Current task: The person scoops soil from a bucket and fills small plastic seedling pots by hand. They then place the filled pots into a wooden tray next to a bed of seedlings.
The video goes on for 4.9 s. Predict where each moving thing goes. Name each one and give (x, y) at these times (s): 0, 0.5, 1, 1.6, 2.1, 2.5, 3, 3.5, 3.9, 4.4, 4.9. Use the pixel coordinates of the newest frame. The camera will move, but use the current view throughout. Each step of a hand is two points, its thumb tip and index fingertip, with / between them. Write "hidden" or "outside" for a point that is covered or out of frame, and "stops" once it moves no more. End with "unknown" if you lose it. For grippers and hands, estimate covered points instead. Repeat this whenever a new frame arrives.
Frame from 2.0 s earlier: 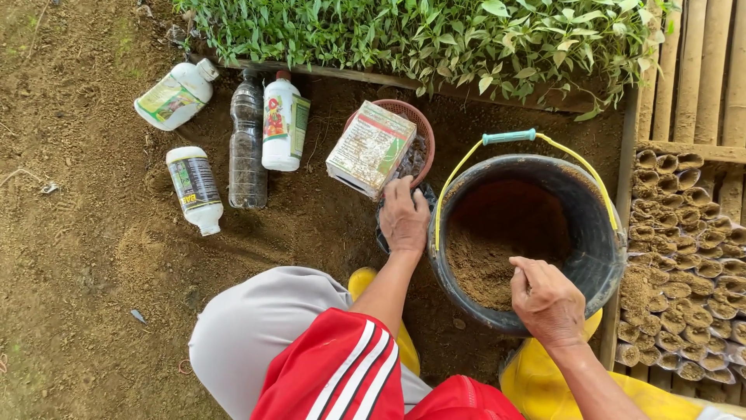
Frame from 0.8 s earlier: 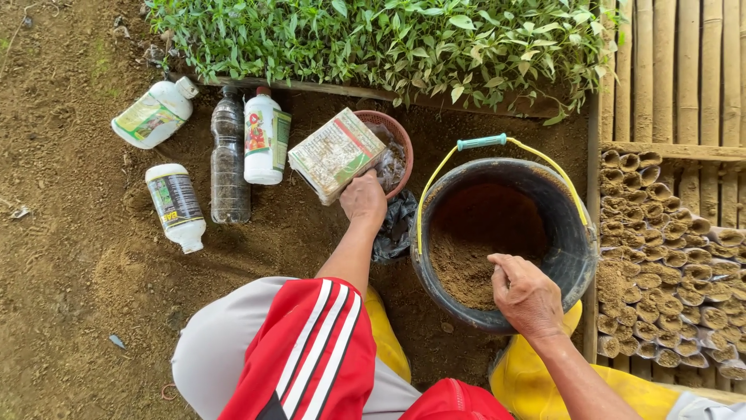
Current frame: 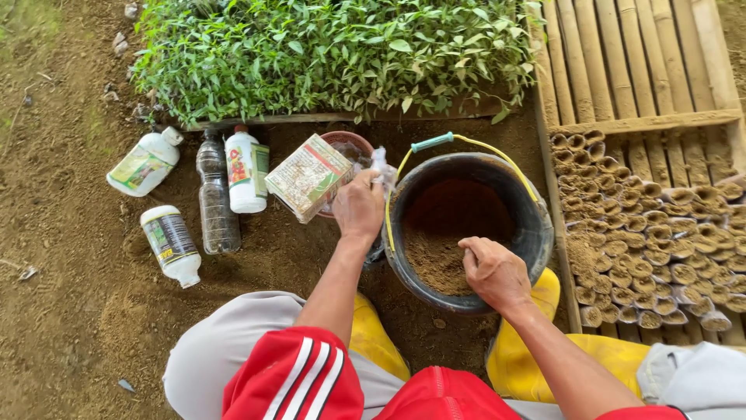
bunch of clear plastic seedling bags: (380, 169) (450, 245) (447, 254) (431, 249) (431, 249) hidden hidden hidden hidden hidden hidden
small plastic seedling pot: hidden hidden hidden hidden hidden (454, 212) (432, 205) (432, 203) (435, 215) (429, 205) (430, 209)
left hand: (379, 180)/(381, 178) (437, 247)/(443, 246) (434, 245)/(438, 244) (412, 241)/(422, 226) (396, 242)/(398, 220) (411, 237)/(412, 220) (417, 215)/(421, 216) (420, 209)/(425, 194) (429, 225)/(435, 205) (429, 229)/(434, 204) (431, 237)/(436, 215)
right hand: (472, 248)/(463, 247) (466, 262)/(474, 234) (464, 237)/(453, 220) (474, 272)/(474, 265) (475, 220)/(479, 206) (466, 216)/(466, 211) (438, 222)/(440, 196) (437, 219)/(440, 218) (438, 219)/(440, 219) (486, 236)/(494, 228) (451, 279)/(457, 269)

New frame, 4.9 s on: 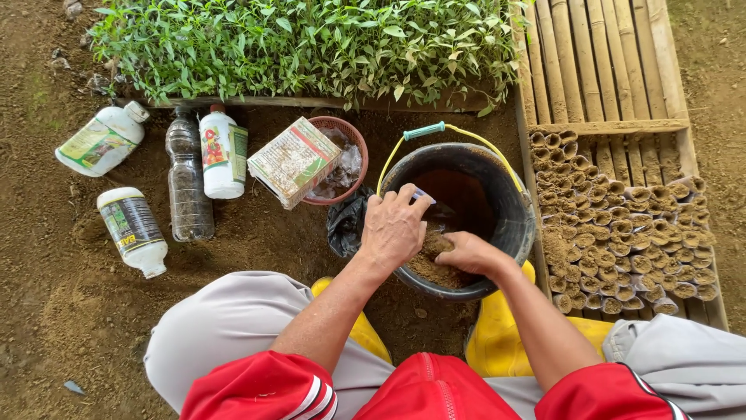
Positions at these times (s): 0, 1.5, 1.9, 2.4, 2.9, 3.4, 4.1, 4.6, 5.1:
small plastic seedling pot: (420, 196) (439, 212) (438, 215) (439, 208) (430, 209) (428, 207) (431, 208) (435, 213) (446, 224)
left hand: (420, 223)/(425, 202) (435, 239)/(439, 226) (427, 235)/(433, 222) (422, 212)/(435, 192) (442, 229)/(439, 207) (441, 224)/(442, 205) (444, 223)/(442, 202) (447, 230)/(448, 209) (453, 245)/(455, 223)
right hand: (437, 264)/(441, 256) (451, 196)/(438, 184) (460, 215)/(438, 217) (436, 222)/(432, 209) (436, 222)/(427, 205) (464, 207)/(431, 206) (446, 261)/(461, 241) (475, 179)/(470, 204) (477, 157)/(468, 196)

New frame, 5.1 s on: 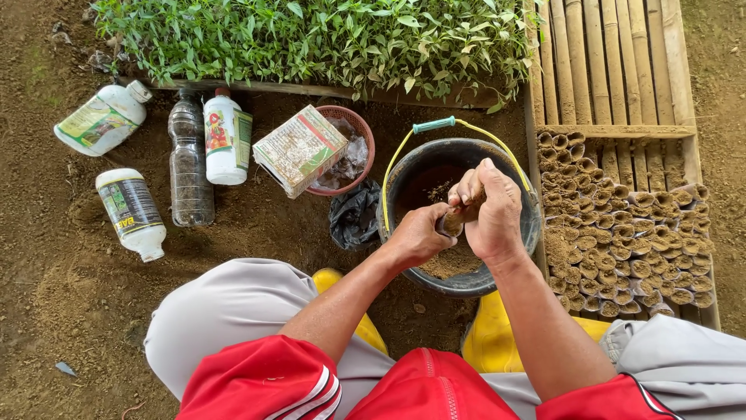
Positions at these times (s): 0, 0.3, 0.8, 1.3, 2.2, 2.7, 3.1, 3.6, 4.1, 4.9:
small plastic seedling pot: (450, 223) (449, 223) (436, 206) (437, 206) (615, 127) (582, 124) (578, 125) (579, 127) (590, 132) (590, 132)
left hand: (456, 244)/(459, 222) (458, 243)/(459, 223) (445, 229)/(449, 205) (443, 223)/(440, 179) (442, 226)/(444, 188) (441, 227)/(445, 193) (439, 227)/(443, 193) (440, 223)/(447, 191) (444, 209)/(446, 195) (425, 212)/(424, 199)
right hand: (488, 157)/(478, 195) (486, 161)/(471, 199) (483, 196)/(446, 207) (438, 211)/(429, 195) (621, 130)/(613, 124) (584, 125)/(585, 121) (587, 127)/(586, 125) (578, 125)/(582, 132) (603, 99)/(594, 84) (467, 208)/(463, 212)

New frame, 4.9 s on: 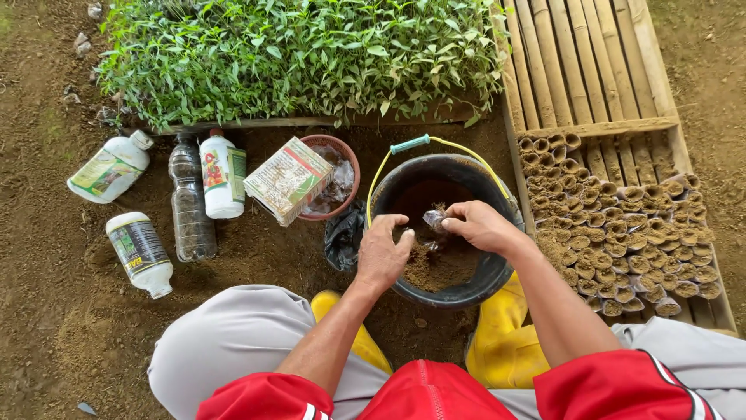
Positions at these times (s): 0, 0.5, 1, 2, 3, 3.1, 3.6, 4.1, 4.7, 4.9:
small plastic seedling pot: (435, 219) (434, 230) (428, 223) (433, 217) (433, 209) (432, 210) (431, 213) (422, 211) (427, 210) (427, 207)
left hand: (408, 234)/(407, 222) (423, 232)/(422, 234) (417, 216)/(420, 225) (421, 220)/(425, 222) (416, 219)/(420, 214) (412, 218)/(412, 211) (430, 219)/(425, 218) (415, 215)/(418, 219) (421, 222)/(421, 218) (427, 221)/(430, 209)
right hand: (448, 227)/(447, 230) (449, 228)/(435, 220) (435, 228)/(434, 226) (444, 208)/(438, 213) (443, 204)/(441, 210) (442, 205)/(441, 210) (438, 211)/(440, 219) (436, 224)/(432, 202) (440, 211)/(436, 213) (440, 210)/(435, 212)

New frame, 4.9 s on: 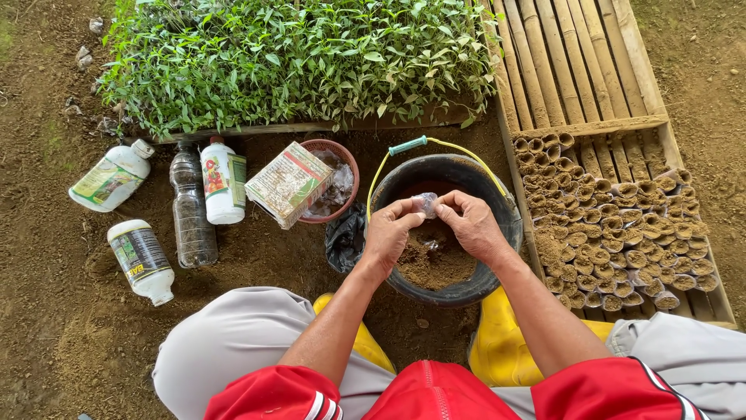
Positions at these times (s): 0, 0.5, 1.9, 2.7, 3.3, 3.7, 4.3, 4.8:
small plastic seedling pot: (425, 205) (425, 204) (427, 223) (426, 219) (429, 216) (423, 215) stops
left hand: (426, 219)/(428, 207) (422, 219)/(422, 203) (421, 244)/(427, 227) (427, 248)/(433, 234) (414, 233)/(427, 203) (440, 232)/(420, 205) (438, 235)/(434, 212) (437, 232)/(436, 212)
right hand: (438, 209)/(433, 211) (445, 205)/(438, 205) (460, 169)/(450, 187) (448, 180)/(438, 196) (421, 231)/(417, 220) (415, 228)/(415, 215) (460, 214)/(430, 212) (458, 207)/(428, 211)

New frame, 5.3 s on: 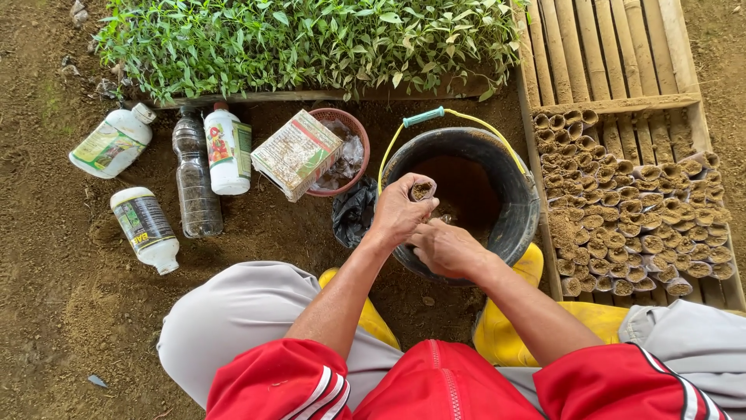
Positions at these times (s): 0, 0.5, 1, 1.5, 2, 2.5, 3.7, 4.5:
small plastic seedling pot: (422, 191) (431, 199) (444, 210) (447, 211) (447, 210) (432, 196) (429, 193) (473, 150)
left hand: (435, 206)/(435, 188) (441, 215)/(440, 197) (455, 229)/(454, 210) (458, 230)/(454, 213) (458, 227)/(456, 213) (448, 215)/(443, 195) (436, 214)/(440, 186) (431, 203)/(423, 163)
right hand: (415, 250)/(416, 247) (437, 230)/(440, 240) (496, 130)/(483, 163) (469, 149)/(471, 185) (466, 161)/(467, 191) (465, 185)/(438, 195) (450, 184)/(432, 179) (484, 146)/(472, 138)

